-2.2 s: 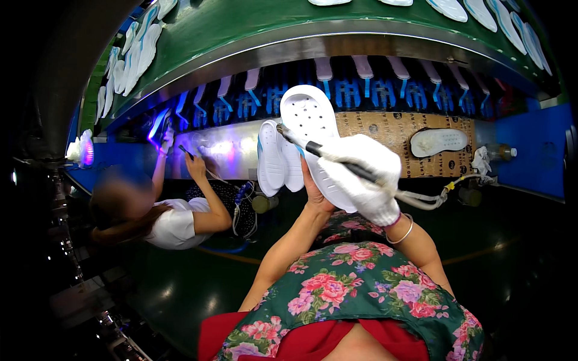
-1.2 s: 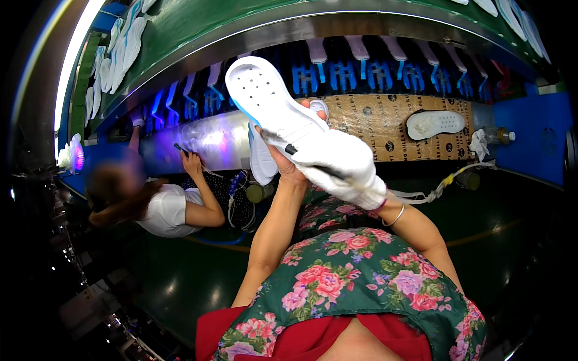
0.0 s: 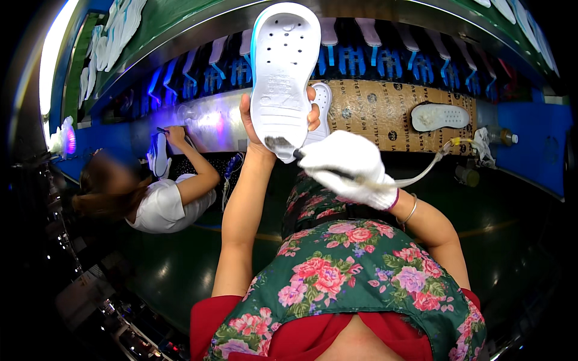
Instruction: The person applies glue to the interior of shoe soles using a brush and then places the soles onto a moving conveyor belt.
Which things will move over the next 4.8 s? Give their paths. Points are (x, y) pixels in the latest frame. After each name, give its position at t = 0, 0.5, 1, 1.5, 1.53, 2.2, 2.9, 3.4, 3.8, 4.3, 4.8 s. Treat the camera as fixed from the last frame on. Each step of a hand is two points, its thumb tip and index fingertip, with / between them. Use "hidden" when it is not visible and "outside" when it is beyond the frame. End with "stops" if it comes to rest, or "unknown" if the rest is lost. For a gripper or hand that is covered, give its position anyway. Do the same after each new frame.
glue brush with hose: (299, 154) (299, 156) (287, 174) (294, 160) (300, 152) (342, 115) (332, 116) (329, 120) (333, 120) (347, 102) (307, 124)
white shoe sole with blue stripe: (282, 81) (307, 91) (303, 86) (283, 77) (283, 78) (228, 101) outside outside outside stops
white shoe sole with blue stripe: hidden hidden hidden hidden hidden hidden hidden (107, 62) (124, 46) (141, 127) (289, 173)
left hand: (234, 96)/(297, 72) (244, 85)/(314, 89) (233, 84)/(301, 73) (236, 80)/(303, 69) (240, 81)/(301, 69) (195, 137)/(251, 81) outside outside (140, 44)/(134, 41) (118, 147)/(112, 140) (267, 128)/(304, 119)
right hand: (314, 172)/(309, 162) (317, 180)/(302, 173) (306, 185)/(300, 176) (313, 166)/(307, 152) (315, 160)/(311, 146) (353, 124)/(349, 112) (344, 119)/(344, 109) (340, 122)/(340, 113) (343, 121)/(342, 112) (359, 100)/(354, 93) (325, 128)/(320, 112)

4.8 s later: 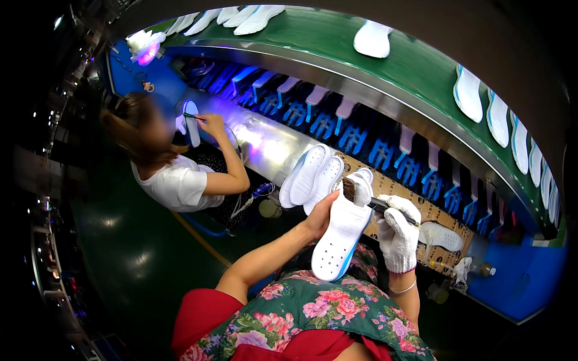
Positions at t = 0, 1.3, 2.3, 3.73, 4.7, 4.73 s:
glue brush with hose: (377, 205) (378, 194) (347, 220) (351, 220) (364, 232) (373, 228)
white shoe sole with blue stripe: (343, 231) (364, 200) (351, 168) (387, 176) (374, 198) (376, 194)
left hand: (335, 187)/(362, 196) (332, 179)/(369, 180) (307, 150)/(361, 180) (358, 139)/(388, 170) (389, 175)/(379, 195) (383, 166)/(383, 191)
right hand: (388, 213)/(390, 201) (377, 218)/(381, 208) (346, 243)/(348, 234) (350, 245)/(349, 234) (371, 244)/(371, 235) (379, 238)/(380, 229)

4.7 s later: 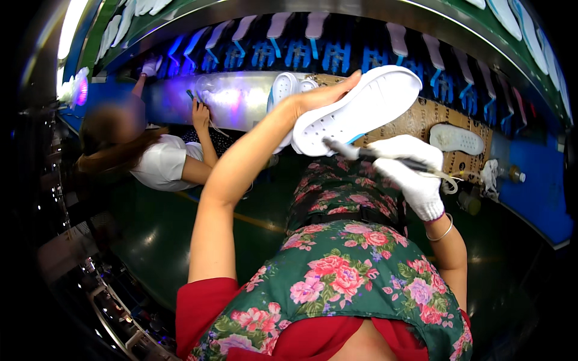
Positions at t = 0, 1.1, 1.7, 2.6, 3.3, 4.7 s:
glue brush with hose: (366, 154) (363, 131) (355, 104) (359, 109) (350, 116) (335, 135)
white shoe sole with blue stripe: (358, 111) (343, 113) (352, 112) (337, 92) (320, 76) (359, 83)
left hand: (358, 75)/(373, 103) (302, 120)/(356, 99) (325, 119)/(367, 113) (298, 98)/(352, 85) (283, 87)/(345, 71) (301, 60)/(360, 74)
right hand: (378, 165)/(375, 153) (368, 157)/(371, 140) (359, 145)/(360, 119) (361, 140)/(362, 122) (354, 144)/(354, 130) (346, 165)/(338, 154)

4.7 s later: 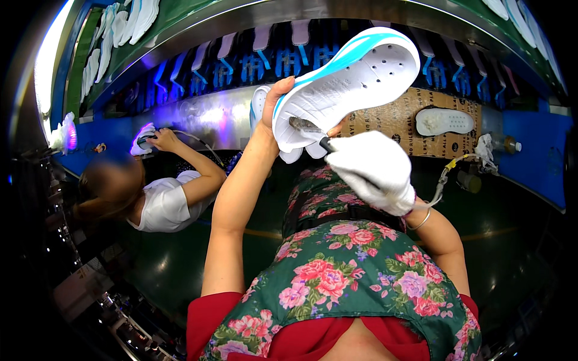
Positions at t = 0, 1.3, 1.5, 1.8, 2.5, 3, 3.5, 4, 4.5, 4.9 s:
glue brush with hose: (326, 143) (321, 130) (326, 161) (357, 134) (343, 129) (336, 130) (335, 118) (327, 130) (314, 143) (301, 110)
white shoe sole with blue stripe: (341, 90) (306, 108) (284, 104) (259, 99) outside stops
white shoe sole with blue stripe: hidden hidden hidden hidden hidden hidden (136, 73) (267, 156) (313, 167) (304, 143)
left hand: (282, 74)/(343, 78) (273, 107)/(316, 99) (250, 120)/(296, 100) (219, 125)/(268, 98) (203, 10)/outside outside (136, 112)/(122, 109) (224, 117)/(240, 103) (270, 146)/(334, 148) (255, 133)/(311, 106)
right hand: (341, 170)/(332, 162) (334, 152)/(326, 142) (342, 169)/(338, 158) (371, 138)/(368, 128) (354, 131)/(354, 122) (346, 132)/(346, 123) (347, 119)/(346, 110) (344, 134)/(341, 119) (328, 154)/(327, 137) (319, 136)/(316, 121)

